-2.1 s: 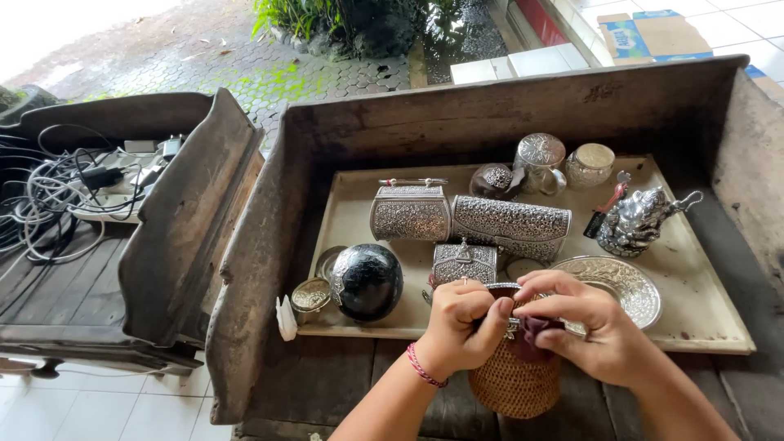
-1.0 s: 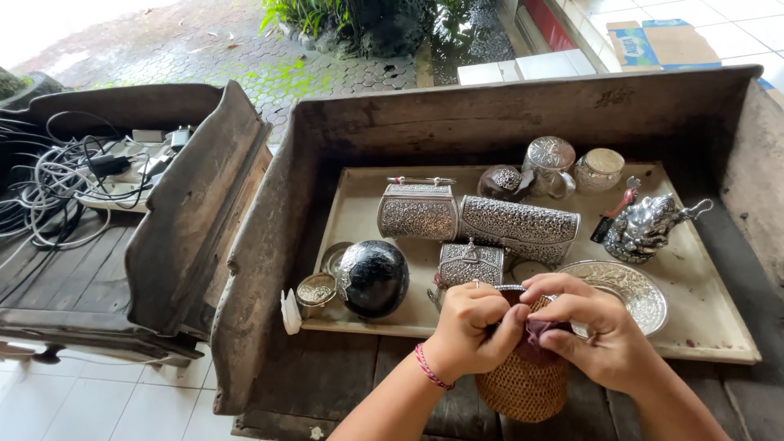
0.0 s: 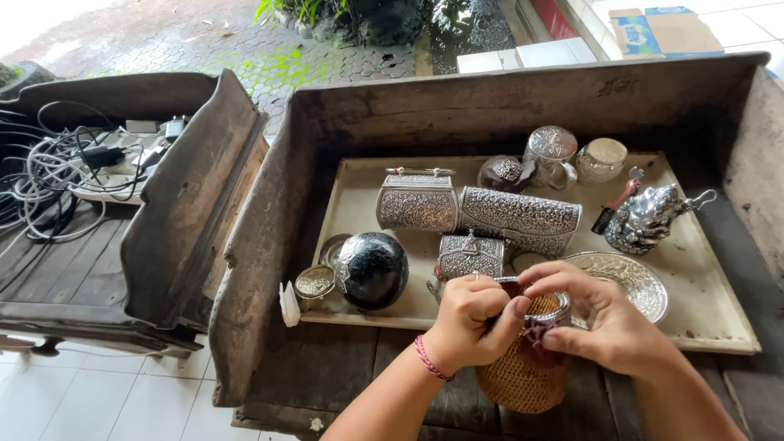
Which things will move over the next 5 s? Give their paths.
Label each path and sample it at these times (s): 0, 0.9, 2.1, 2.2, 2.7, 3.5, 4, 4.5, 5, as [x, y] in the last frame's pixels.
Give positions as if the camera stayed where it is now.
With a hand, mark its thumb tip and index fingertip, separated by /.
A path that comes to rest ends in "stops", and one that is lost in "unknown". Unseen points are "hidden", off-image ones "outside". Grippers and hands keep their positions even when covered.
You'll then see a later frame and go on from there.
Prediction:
woven rattan basket with silver rim: [522, 352] [521, 350] [522, 346] [521, 346] [520, 335] stops
small purple polishing cloth: [541, 339] [541, 339] [552, 338] [541, 341] [551, 333] [533, 329] [544, 335] [562, 318] [557, 325]
right hand: [543, 337]/[529, 297] [547, 332]/[530, 288] [554, 332]/[538, 300] [541, 334]/[525, 306] [559, 328]/[542, 300] [533, 326]/[522, 287] [544, 332]/[530, 284] [567, 316]/[555, 275] [557, 322]/[546, 281]

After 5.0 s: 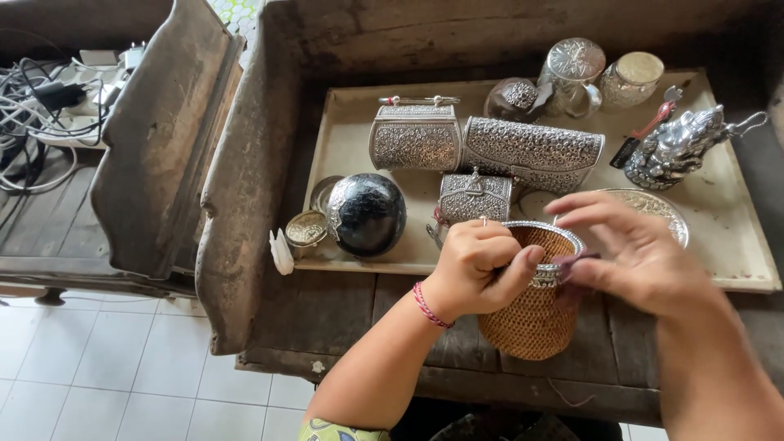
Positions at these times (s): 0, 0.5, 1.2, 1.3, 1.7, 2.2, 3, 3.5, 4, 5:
small purple polishing cloth: [570, 276] [554, 287] [580, 267] [570, 276] [579, 267] [568, 283] [582, 263] [576, 270] [571, 274] [569, 278]
right hand: [570, 272]/[561, 229] [554, 290]/[533, 249] [578, 273]/[569, 225] [566, 279]/[556, 228] [574, 272]/[564, 226] [561, 284]/[548, 238] [579, 272]/[566, 233] [576, 272]/[563, 230] [569, 277]/[545, 256] [558, 287]/[540, 261]

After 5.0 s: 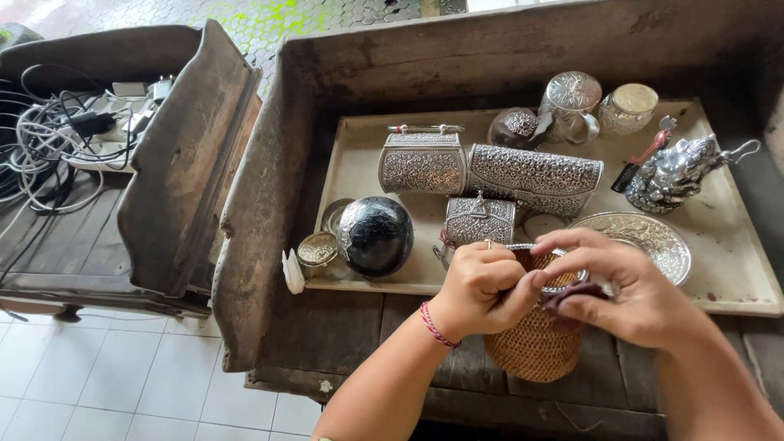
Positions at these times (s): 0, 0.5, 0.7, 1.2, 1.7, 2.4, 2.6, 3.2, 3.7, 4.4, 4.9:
small purple polishing cloth: [572, 298] [575, 296] [581, 295] [579, 301] [564, 307] [588, 285] [570, 300] [571, 300] [574, 296] [580, 295] [572, 299]
right hand: [561, 306]/[543, 281] [570, 305]/[552, 284] [576, 309]/[565, 280] [567, 312]/[554, 287] [559, 308]/[542, 279] [584, 294]/[570, 260] [555, 311]/[540, 278] [564, 308]/[552, 285] [565, 309]/[553, 287] [571, 300]/[563, 284] [566, 308]/[545, 284]

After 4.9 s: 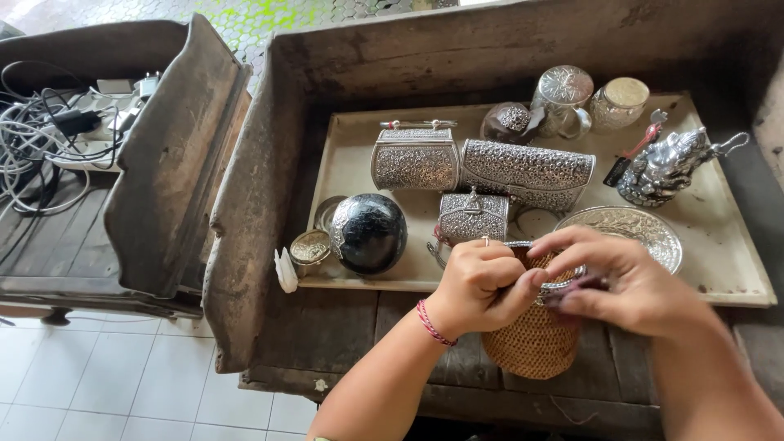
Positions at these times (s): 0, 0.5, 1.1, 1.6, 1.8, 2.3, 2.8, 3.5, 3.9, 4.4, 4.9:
left hand: [539, 275]/[508, 295] [538, 272]/[502, 294] [537, 268]/[501, 291] [550, 274]/[542, 275] [542, 269]/[520, 279] [537, 271]/[514, 283] stops
right hand: [562, 304]/[541, 280] [560, 299]/[549, 283] [560, 306]/[555, 286] [557, 308]/[559, 286] [565, 297]/[551, 278] [559, 299]/[546, 280] [566, 292]/[551, 282] [559, 299]/[549, 284] [576, 293]/[554, 273] [573, 286]/[562, 273] [568, 296]/[560, 274]

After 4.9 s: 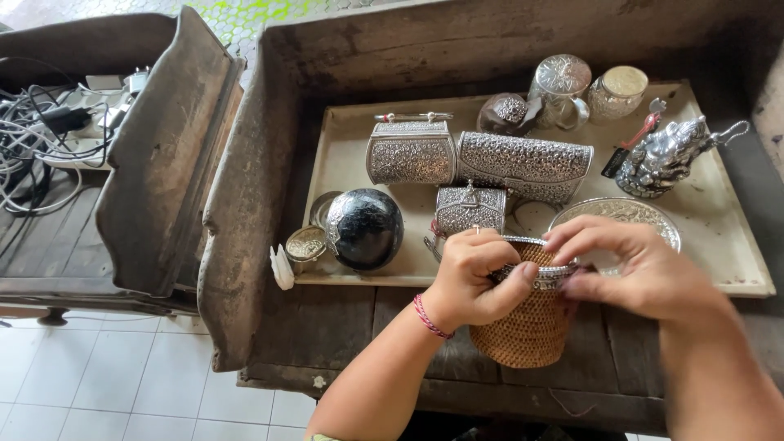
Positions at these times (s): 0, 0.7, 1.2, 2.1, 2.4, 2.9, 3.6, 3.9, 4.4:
small purple polishing cloth: [572, 287] [555, 294] [562, 289] [559, 291] [584, 289] [560, 302] [581, 285] [560, 305] [572, 299]
left hand: [533, 267]/[512, 279] [534, 265]/[512, 278] [536, 266]/[515, 277] [535, 266]/[516, 277] [519, 258]/[503, 276] [536, 265]/[503, 293] [533, 264]/[496, 288] stops
right hand: [566, 290]/[557, 268] [555, 284]/[544, 274] [561, 279]/[550, 273] [556, 282]/[542, 273] [579, 279]/[561, 273] [552, 292]/[549, 279] [578, 285]/[563, 267] [555, 288]/[553, 280] [567, 290]/[554, 277]

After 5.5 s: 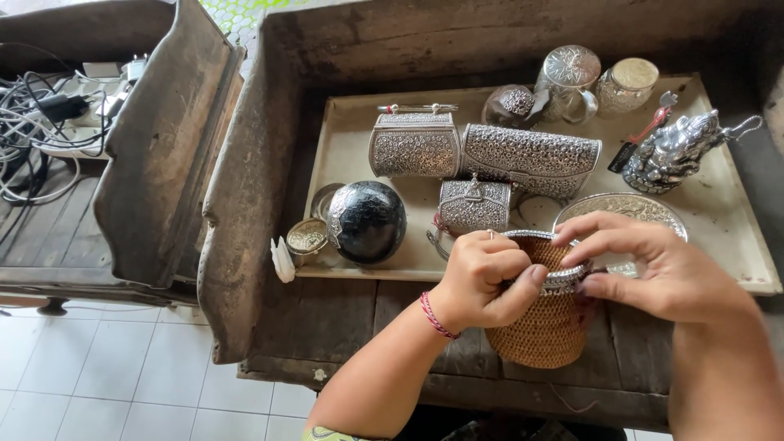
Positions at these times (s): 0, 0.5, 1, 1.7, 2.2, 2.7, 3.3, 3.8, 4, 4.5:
small purple polishing cloth: [588, 292] [583, 298] [574, 304] [582, 290] [589, 286] [586, 289] [573, 290] [564, 282] [574, 292] [569, 281]
right hand: [583, 289]/[563, 268] [582, 288]/[569, 261] [573, 291]/[556, 269] [582, 279]/[563, 264] [585, 269]/[566, 261] [586, 271]/[566, 264] [568, 278]/[556, 269] [550, 286]/[539, 266] [573, 280]/[564, 259] [568, 268]/[566, 248]

